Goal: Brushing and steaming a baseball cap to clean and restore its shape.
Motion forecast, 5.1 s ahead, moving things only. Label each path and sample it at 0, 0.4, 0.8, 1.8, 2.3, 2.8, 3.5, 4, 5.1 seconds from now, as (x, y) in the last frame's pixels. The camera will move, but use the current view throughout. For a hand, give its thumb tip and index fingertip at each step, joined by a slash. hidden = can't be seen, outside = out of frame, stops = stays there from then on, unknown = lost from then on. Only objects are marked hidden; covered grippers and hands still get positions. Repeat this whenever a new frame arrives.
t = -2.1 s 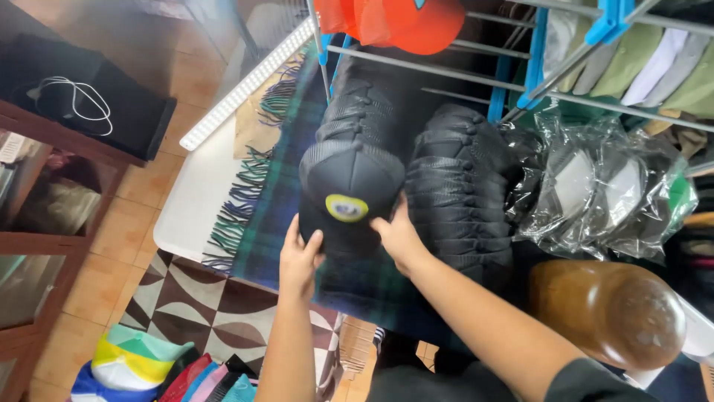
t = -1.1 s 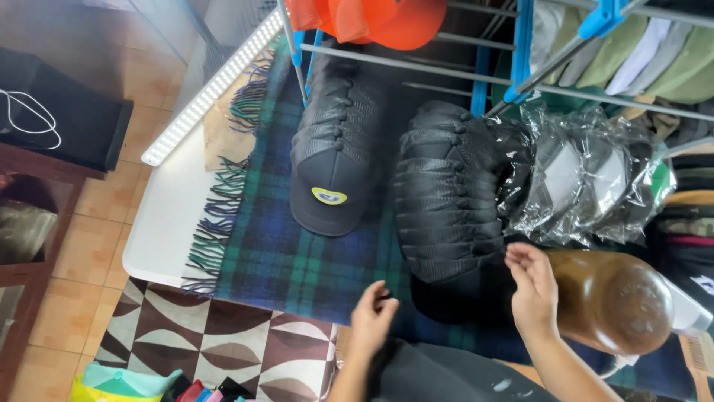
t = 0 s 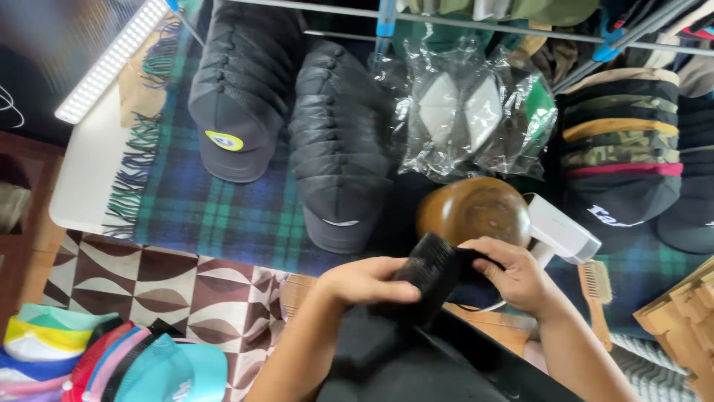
black mesh-back cap with yellow logo: (426, 281) (505, 298) (489, 236) (481, 234) (454, 234) (448, 236) stops
wooden brush: (596, 295) (596, 295) (596, 295) (596, 295) (596, 295) (596, 295) (596, 295) (602, 289) (527, 222)
left hand: (421, 296)/(432, 286) (498, 304)/(506, 281) (461, 194)/(458, 179) (430, 226)/(417, 217) (406, 207)/(406, 202) (393, 259)/(389, 256) (409, 271)/(384, 248) (443, 283)/(384, 235) (447, 279)/(384, 236)
right hand: (468, 259)/(457, 245) (511, 252)/(498, 239) (536, 234)/(531, 211) (524, 195)/(498, 188) (499, 207)/(472, 208) (507, 201)/(491, 180) (501, 231)/(488, 222) (596, 299)/(615, 289) (536, 230)/(533, 204)

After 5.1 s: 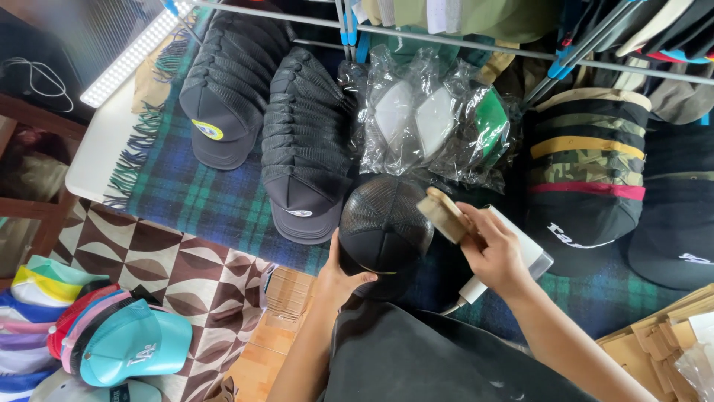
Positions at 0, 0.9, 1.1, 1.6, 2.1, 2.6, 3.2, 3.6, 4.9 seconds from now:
black mesh-back cap with yellow logo: (384, 233) (386, 232) (386, 232) (386, 232) (383, 232) (385, 233) (386, 234) (389, 249) (388, 232)
wooden brush: (452, 223) (421, 180) (443, 198) (450, 230) (418, 231) (457, 250) (410, 184) (331, 234) (454, 241)
left hand: (381, 273)/(334, 227) (381, 274)/(336, 226) (380, 274)/(337, 228) (382, 273)/(337, 226) (383, 272)/(336, 226) (382, 272)/(336, 228) (379, 272)/(337, 227) (371, 277)/(341, 247) (367, 265)/(339, 228)
right hand: (464, 233)/(458, 207) (441, 193)/(425, 171) (459, 216)/(451, 190) (458, 254)/(456, 223) (428, 259)/(426, 234) (467, 273)/(466, 248) (442, 209)/(436, 214) (370, 226)/(365, 238) (470, 260)/(467, 244)

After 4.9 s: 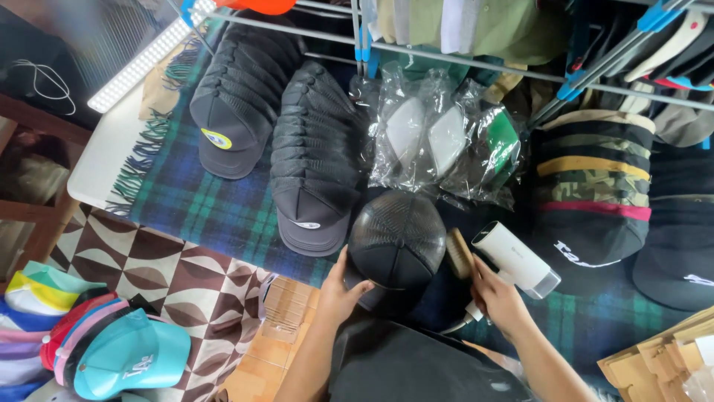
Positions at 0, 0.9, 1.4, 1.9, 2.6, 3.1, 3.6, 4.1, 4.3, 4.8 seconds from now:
wooden brush: (462, 259) (349, 287) (419, 355) (385, 329) (391, 346) (422, 285) (517, 330) (546, 326) stops
white handheld steamer: (513, 260) (513, 260) (513, 260) (513, 260) (513, 260) (513, 260) (513, 260) (508, 259) (513, 253) (458, 210)
left hand: (374, 282)/(345, 242) (320, 256)/(349, 256) (319, 246)/(353, 259) (344, 268)/(353, 270) (333, 263)/(349, 282) (350, 284)/(343, 288) (346, 274)/(344, 275) (390, 252)/(373, 216) (405, 252)/(385, 214) (404, 264)/(383, 214)
right hand: (477, 278)/(474, 262) (380, 310)/(363, 296) (426, 388)/(430, 365) (391, 368)/(402, 341) (404, 380)/(409, 357) (428, 302)/(444, 286) (520, 348)/(517, 344) (473, 290)/(495, 299) (491, 299)/(504, 299) (474, 279)/(499, 244)

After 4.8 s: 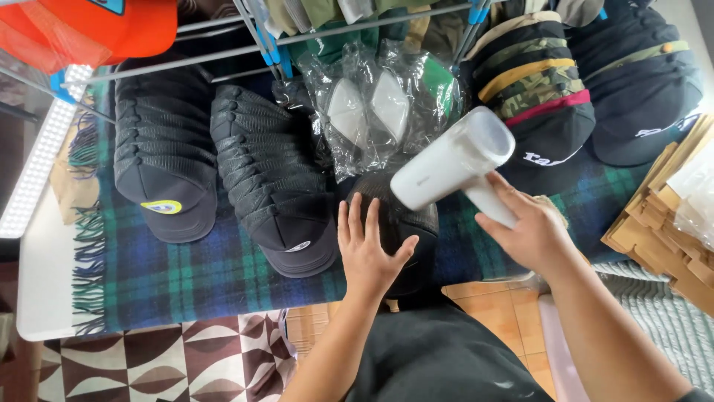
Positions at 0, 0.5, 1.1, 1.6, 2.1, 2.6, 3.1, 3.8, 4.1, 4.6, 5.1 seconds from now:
black mesh-back cap with yellow logo: (393, 229) (398, 225) (395, 232) (402, 237) (395, 228) (388, 233) (383, 235) (396, 233) (401, 234) (407, 241) (403, 229)
wooden brush: (551, 212) (551, 212) (551, 212) (551, 212) (551, 212) (551, 212) (552, 220) (449, 209) (428, 175) (347, 289) (350, 189)
white handheld steamer: (452, 162) (485, 224) (382, 144) (278, 235) (361, 135) (494, 208) (486, 200) stops
left hand: (416, 237)/(374, 201) (415, 235)/(375, 201) (409, 247)/(343, 216) (383, 279)/(349, 258) (371, 281)/(351, 262) (345, 254)/(338, 233) (332, 211)/(347, 212) (343, 215)/(353, 215) (355, 254)/(356, 237) (380, 284)/(379, 283) (378, 280)/(365, 265)
right hand: (484, 219)/(492, 177) (493, 267)/(502, 240) (436, 178)/(413, 135) (344, 214)/(301, 207) (419, 142)/(397, 102) (488, 244)/(498, 227) (546, 231)/(558, 216) (476, 231)/(469, 207) (453, 183)/(457, 188) (388, 258)/(390, 262) (371, 168)/(366, 165)

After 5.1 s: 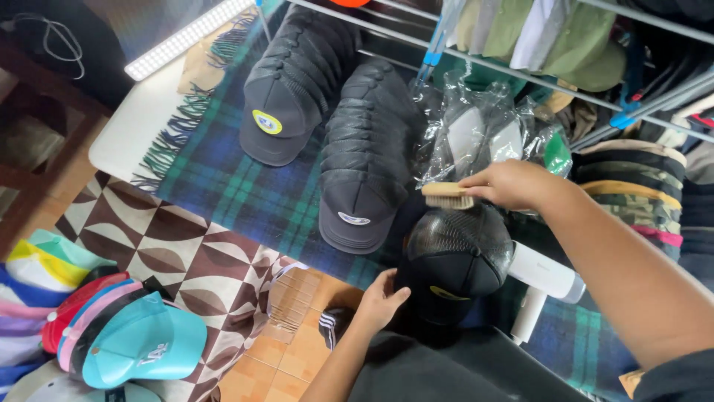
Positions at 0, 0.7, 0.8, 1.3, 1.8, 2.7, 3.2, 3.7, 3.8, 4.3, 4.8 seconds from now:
wooden brush: (453, 194) (512, 257) (499, 302) (458, 331) (418, 309) (511, 208) (406, 246) (503, 210) (523, 267) (511, 272) (404, 274)
left hand: (407, 289)/(399, 271) (412, 277)/(401, 245) (412, 279)/(397, 257) (412, 277)/(404, 269) (376, 249)/(404, 270) (405, 268)/(409, 267) (398, 280)/(400, 270) (398, 283)/(401, 277) (398, 282)/(400, 276) (394, 279)/(396, 275) (384, 262)/(396, 276)
right hand: (469, 190)/(460, 186) (509, 271)/(509, 264) (495, 326)/(498, 313) (454, 363)/(462, 346) (426, 334)/(426, 316) (517, 231)/(531, 237) (426, 241)/(428, 240) (521, 235)/(513, 215) (526, 296)/(520, 286) (496, 284)/(504, 273) (399, 296)/(398, 293)

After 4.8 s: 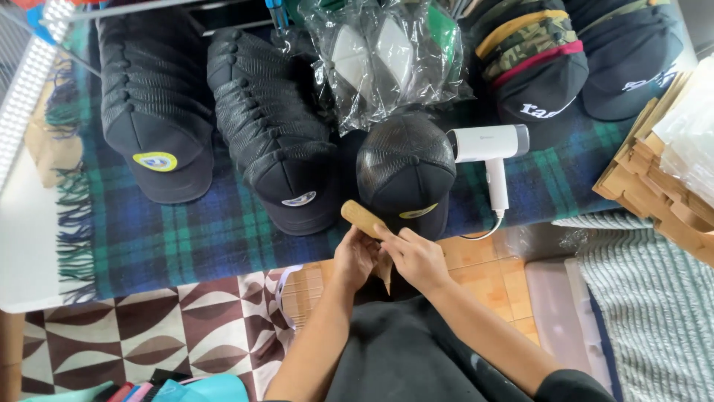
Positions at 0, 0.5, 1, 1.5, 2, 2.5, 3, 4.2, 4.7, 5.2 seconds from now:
black mesh-back cap with yellow logo: (405, 176) (403, 184) (399, 183) (402, 180) (406, 184) (406, 189) (414, 196) (402, 190) (397, 189) (392, 192)
wooden brush: (367, 222) (570, 227) (534, 172) (548, 185) stops
white handheld steamer: (489, 146) (489, 146) (489, 146) (519, 105) (511, 24) (361, 66) (271, 177) (462, 23) (514, 23) (527, 123)
left hand: (356, 221)/(373, 225) (350, 230)/(364, 233) (343, 200)/(348, 197) (428, 178)/(381, 151) (430, 195)/(353, 165) (402, 222)/(355, 200) (399, 240)/(364, 218) (385, 218)/(358, 209) (383, 218)/(358, 207) (379, 220)/(356, 205)
right hand: (383, 241)/(381, 239) (562, 251)/(571, 242) (534, 188)/(541, 179) (492, 177)/(493, 166) (490, 150)/(486, 110) (417, 119)/(379, 83) (355, 163)/(332, 163) (486, 117)/(465, 72) (504, 124)/(500, 87) (503, 199)/(499, 179)

